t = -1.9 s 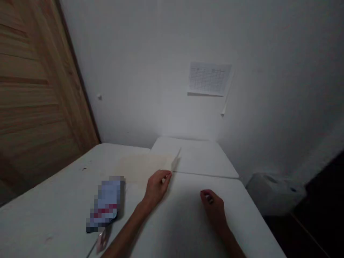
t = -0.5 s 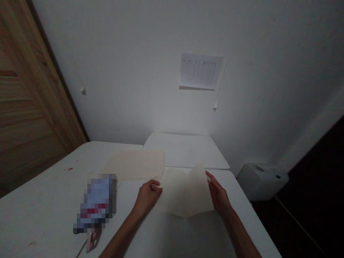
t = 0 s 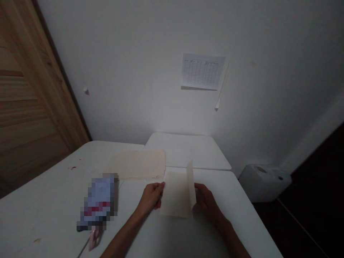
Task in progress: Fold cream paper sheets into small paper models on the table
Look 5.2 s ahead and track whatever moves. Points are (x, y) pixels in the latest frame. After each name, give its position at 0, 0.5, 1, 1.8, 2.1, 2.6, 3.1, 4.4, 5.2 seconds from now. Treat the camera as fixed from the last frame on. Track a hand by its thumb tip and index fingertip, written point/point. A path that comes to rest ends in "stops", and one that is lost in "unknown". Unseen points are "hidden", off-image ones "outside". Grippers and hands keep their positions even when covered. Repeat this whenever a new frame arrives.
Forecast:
left hand: (166, 182)/(165, 194) (171, 186)/(167, 194) (174, 187)/(172, 191) (175, 192)/(170, 201) (177, 194)/(168, 204) (175, 195)/(167, 206) (169, 196)/(169, 203) (185, 235)/(191, 210) (182, 191)/(180, 176)
right hand: (196, 195)/(192, 185) (192, 202)/(187, 196) (197, 186)/(198, 179) (196, 187)/(200, 182) (197, 187)/(201, 181) (193, 194)/(189, 194) (194, 217)/(191, 196) (192, 187)/(192, 176) (192, 189)/(191, 176)

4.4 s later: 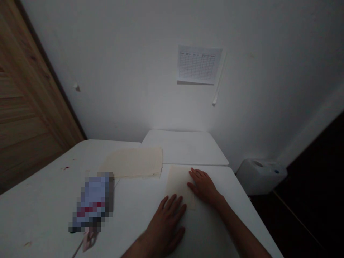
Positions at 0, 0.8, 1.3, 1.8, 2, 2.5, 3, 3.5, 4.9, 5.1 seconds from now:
cream paper sheet: (181, 186) (182, 188) (182, 193) (181, 195) (181, 194) (180, 191) (182, 187) (180, 193) (180, 202) (181, 205)
left hand: (182, 232)/(188, 207) (179, 188)/(177, 173) (177, 232)/(182, 204) unknown
right hand: (189, 184)/(189, 173) (189, 186)/(188, 173) (189, 190)/(189, 177) (194, 190)/(191, 186) (197, 192)/(192, 189) (197, 195)/(191, 192) (200, 192)/(195, 188) (196, 191)/(194, 190) (194, 192)/(193, 191) (196, 192)/(194, 194)

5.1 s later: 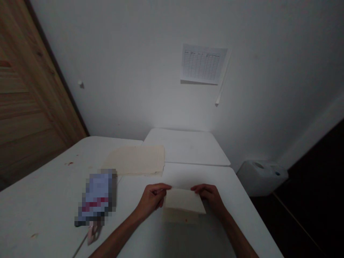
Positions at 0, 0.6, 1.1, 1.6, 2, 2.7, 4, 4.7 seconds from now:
cream paper sheet: (183, 203) (181, 215) (180, 197) (185, 209) (183, 210) (184, 212) (184, 214) (183, 194)
left hand: (168, 190)/(171, 190) (169, 187)/(172, 183) (173, 188)/(170, 198) (176, 192)/(174, 199) stops
right hand: (198, 190)/(196, 193) (188, 204)/(184, 194) (189, 191)/(187, 182) (188, 189)/(188, 180) (186, 192)/(187, 180) (185, 194)/(188, 178) (185, 196)/(189, 177) (185, 191)/(191, 179)

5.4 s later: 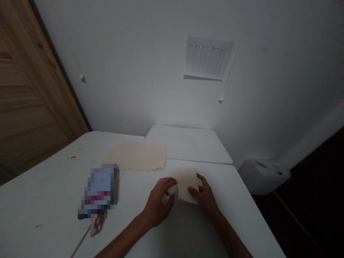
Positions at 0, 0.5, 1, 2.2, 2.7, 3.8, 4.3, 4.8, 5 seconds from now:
cream paper sheet: (187, 186) (183, 196) (183, 205) (183, 209) (182, 211) (181, 214) (181, 213) (184, 212) (184, 212)
left hand: (175, 193)/(178, 186) (174, 187)/(174, 190) (178, 187)/(175, 193) (176, 188)/(175, 190) (175, 186)/(174, 188) (173, 186)/(173, 191) (174, 186)/(174, 191) stops
right hand: (189, 187)/(195, 175) (197, 181)/(192, 177) (187, 182)/(185, 181) (188, 186)/(186, 185) (187, 187)/(185, 186) (190, 185)/(189, 192) (191, 183)/(191, 193) (191, 183)/(189, 191) (191, 183)/(189, 190)

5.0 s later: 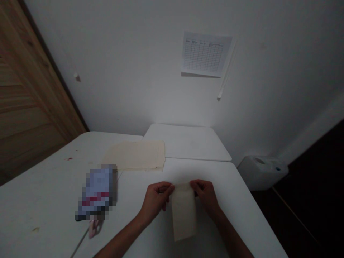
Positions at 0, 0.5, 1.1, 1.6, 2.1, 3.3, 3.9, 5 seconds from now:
cream paper sheet: (184, 211) (183, 211) (182, 209) (180, 205) (180, 199) (180, 188) (178, 194) (182, 209)
left hand: (175, 186)/(175, 189) (175, 186)/(174, 188) (173, 184)/(173, 189) (171, 181)/(171, 186) (170, 180)/(171, 185) (173, 184)/(170, 194) (167, 176)/(167, 177) (174, 183)/(173, 188)
right hand: (191, 182)/(188, 188) (190, 182)/(188, 188) (188, 182)/(186, 188) (187, 183)/(185, 190) (187, 183)/(186, 190) (188, 183)/(186, 190) (186, 187)/(185, 195) (188, 182)/(186, 188)

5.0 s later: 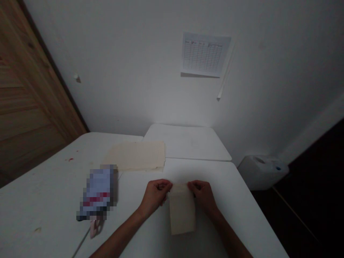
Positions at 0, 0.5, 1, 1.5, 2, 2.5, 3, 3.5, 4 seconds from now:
cream paper sheet: (182, 209) (178, 202) stops
left hand: (174, 183)/(173, 188) (171, 183)/(171, 186) (170, 185)/(170, 188) (170, 185)/(173, 185) (173, 198)/(178, 195) (171, 209)/(176, 192) (173, 216)/(176, 193) (182, 211)/(188, 190) (178, 208)/(181, 187)
right hand: (188, 182)/(186, 188) (181, 188)/(175, 187) (186, 194)/(182, 193) (188, 195)/(183, 193) (189, 202)/(184, 193) (190, 226)/(186, 191) unknown

